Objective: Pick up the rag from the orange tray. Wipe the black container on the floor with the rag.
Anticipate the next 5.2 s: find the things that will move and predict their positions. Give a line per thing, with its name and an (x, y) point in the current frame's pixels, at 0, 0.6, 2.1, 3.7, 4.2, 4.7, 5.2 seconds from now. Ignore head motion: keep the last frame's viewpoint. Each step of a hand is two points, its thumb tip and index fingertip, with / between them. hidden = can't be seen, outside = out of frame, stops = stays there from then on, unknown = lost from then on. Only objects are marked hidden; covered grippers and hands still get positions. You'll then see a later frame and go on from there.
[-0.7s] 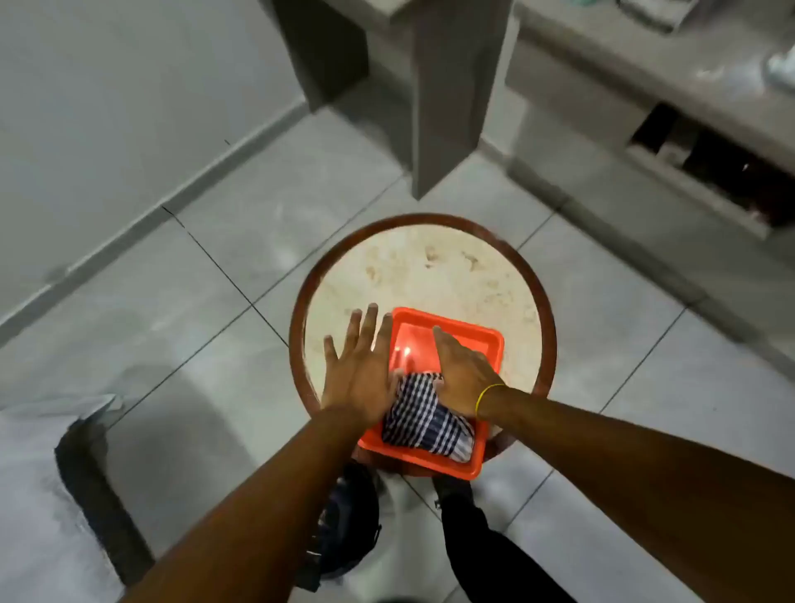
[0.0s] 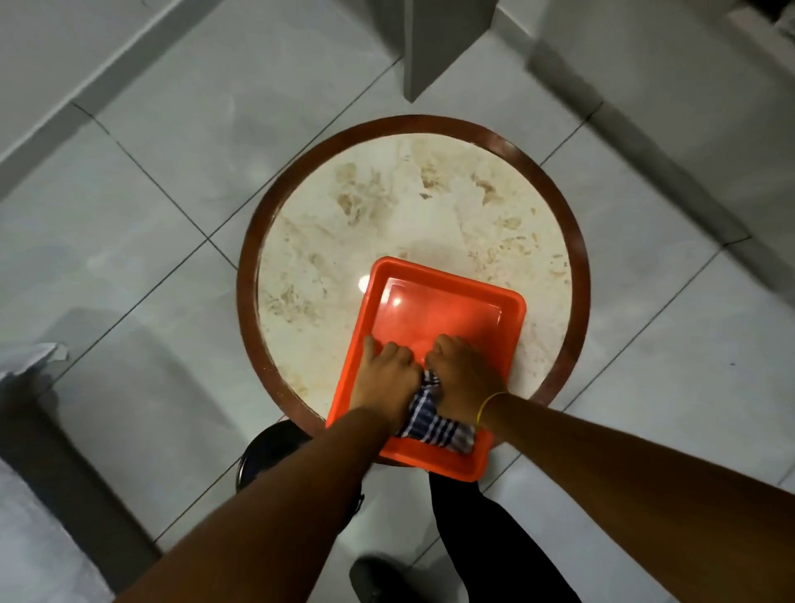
blue and white checkered rag: (431, 415) (220, 356) (266, 483) (300, 516) (311, 507) (273, 497) (276, 443)
left hand: (419, 392)/(407, 376) (212, 363)/(209, 328) (251, 541)/(272, 532) (254, 542)/(278, 541) (247, 529)/(264, 524) (254, 541)/(272, 524) (258, 539)/(270, 548)
right hand: (434, 396)/(433, 374) (260, 352)/(259, 343) (274, 537)/(249, 529) (286, 548)/(290, 497) (343, 532)/(321, 552) (264, 540)/(235, 528) (241, 460)/(244, 425)

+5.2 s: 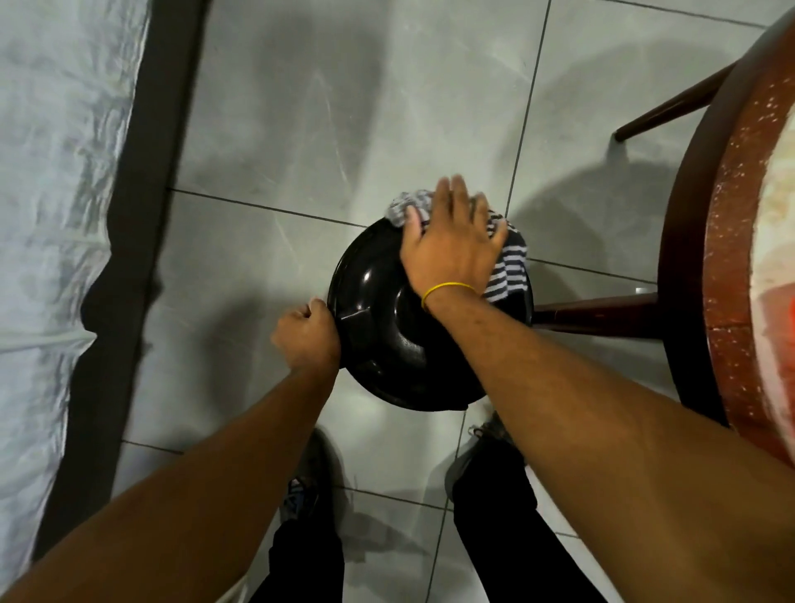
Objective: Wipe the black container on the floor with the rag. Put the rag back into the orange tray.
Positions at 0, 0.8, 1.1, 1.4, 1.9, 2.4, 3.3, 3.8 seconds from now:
blue and white checkered rag: (470, 242) (495, 352) (476, 342) (461, 350) (468, 360) (451, 381) hidden outside
left hand: (313, 307)/(321, 331) (317, 312)/(316, 332) (315, 310)/(316, 333) (317, 309)/(318, 334) (316, 307)/(323, 329) (443, 358)/(423, 317) unknown
right hand: (415, 210)/(450, 182) (463, 316)/(519, 336) (451, 317)/(522, 313) (451, 327)/(483, 283) (420, 388)/(402, 338) (460, 379)/(454, 310) unknown

